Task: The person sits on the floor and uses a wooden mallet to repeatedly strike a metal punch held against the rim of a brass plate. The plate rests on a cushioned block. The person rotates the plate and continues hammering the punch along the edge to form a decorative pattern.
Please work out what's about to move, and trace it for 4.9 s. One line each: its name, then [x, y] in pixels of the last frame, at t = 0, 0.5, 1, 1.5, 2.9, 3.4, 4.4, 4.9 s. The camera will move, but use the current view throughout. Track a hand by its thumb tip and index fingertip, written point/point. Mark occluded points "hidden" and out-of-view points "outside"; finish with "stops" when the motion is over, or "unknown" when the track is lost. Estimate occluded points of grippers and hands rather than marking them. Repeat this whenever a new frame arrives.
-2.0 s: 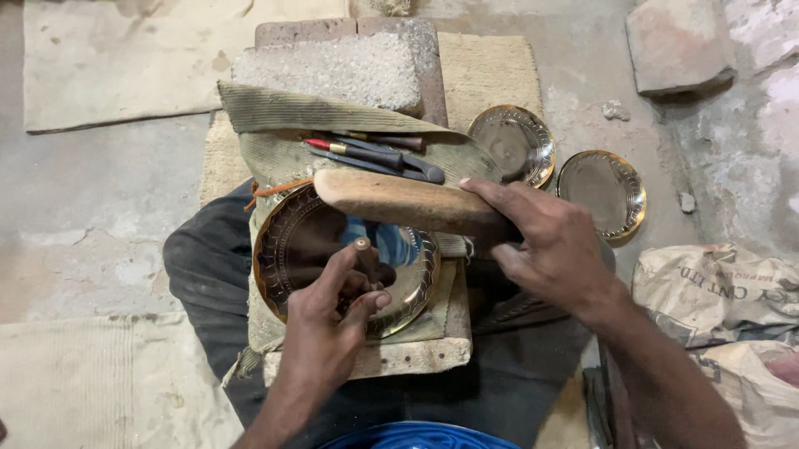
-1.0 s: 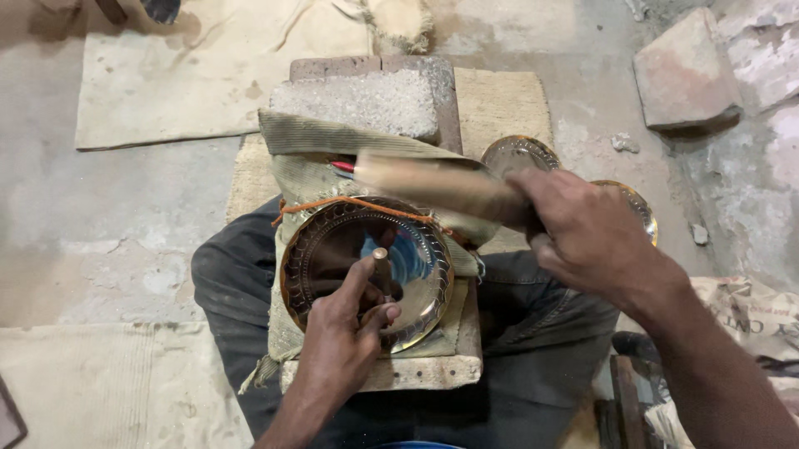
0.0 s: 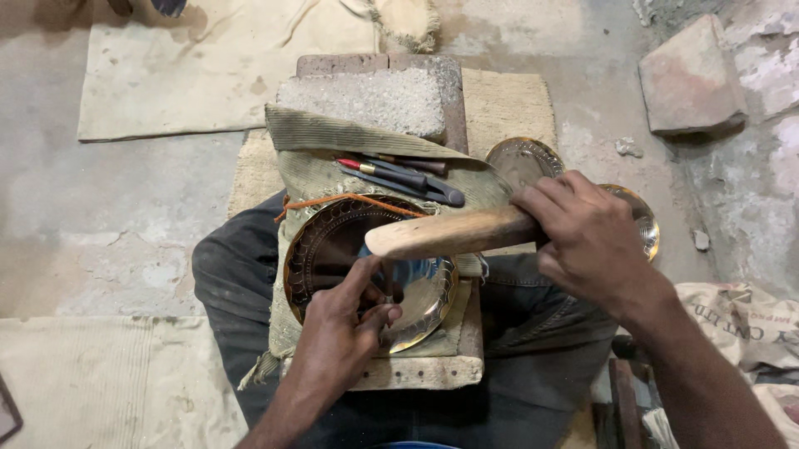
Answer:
wooden mallet: [474, 231] [494, 205] [473, 205] [478, 236] [483, 212] [472, 260] [501, 218] [474, 278]
left hand: [399, 309]/[388, 263] [393, 309]/[385, 257] [381, 312]/[392, 253] [380, 305]/[394, 269] [368, 313]/[386, 260] [373, 315]/[384, 263] [358, 316]/[390, 267] [370, 314]/[382, 277]
right hand: [552, 235]/[522, 203] [536, 234]/[523, 209] [538, 249]/[525, 215] [541, 245]/[514, 210] [513, 278]/[519, 243] [539, 291]/[511, 241] [516, 288]/[516, 233] [534, 318]/[509, 261]

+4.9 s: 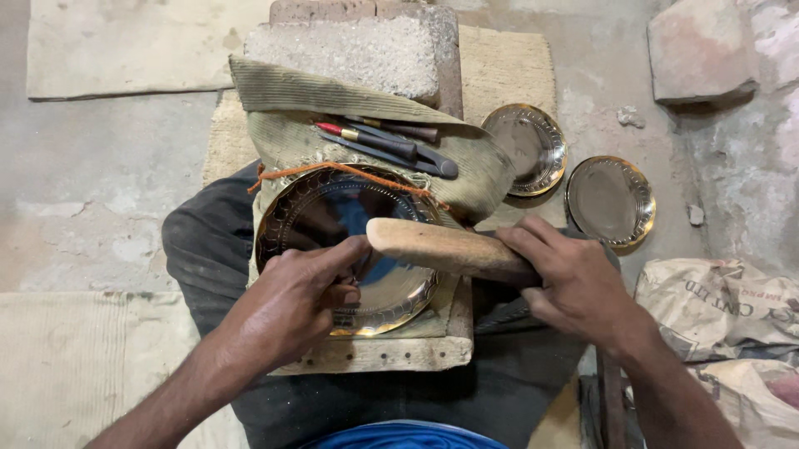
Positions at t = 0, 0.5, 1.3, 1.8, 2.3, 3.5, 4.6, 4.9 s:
wooden mallet: [464, 253] [494, 232] [465, 263] [512, 232] [456, 267] [468, 262] [453, 283] [503, 257]
left hand: [355, 292]/[368, 253] [357, 291]/[378, 235] [351, 293]/[379, 240] [343, 295]/[375, 240] [341, 291]/[373, 243] [335, 288]/[377, 241] [331, 282]/[373, 242] [342, 284]/[377, 248]
right hand: [525, 294]/[502, 236] [498, 277]/[510, 232] [505, 303]/[491, 247] [489, 285]/[506, 247] [494, 315]/[489, 257] [472, 300]/[485, 251] [470, 334]/[478, 276] [481, 315]/[501, 267]

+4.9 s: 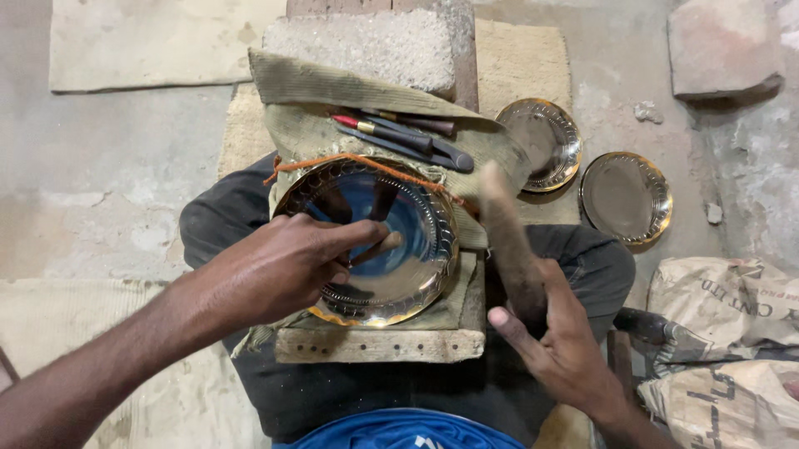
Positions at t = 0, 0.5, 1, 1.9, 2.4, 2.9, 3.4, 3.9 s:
wooden mallet: [516, 252] [495, 261] [460, 297] [505, 327] stops
red-tipped metal punch: [372, 251] [370, 250] [366, 255] [228, 247] [244, 242] [276, 179] [331, 117] [306, 87]
shiny brass plate: [365, 241] [365, 241] [365, 241] [504, 257] [533, 143] stops
shiny brass plate: [625, 197] [625, 197] [625, 197] [625, 197] [625, 197] [630, 197] [649, 129] [390, 250]
left hand: [354, 276]/[390, 241] [339, 273]/[383, 240] [316, 271]/[367, 247] [264, 270]/[225, 220] [275, 267]/[245, 215] [285, 195]/[289, 143] [321, 148]/[339, 100] [318, 129]/[317, 79]
right hand: [492, 310]/[513, 262] [488, 321]/[505, 267] [498, 343]/[505, 287] [579, 224]/[574, 212] [623, 187]/[626, 182] [656, 210]/[677, 215] [704, 146]/[693, 157] [425, 174]/[429, 157]

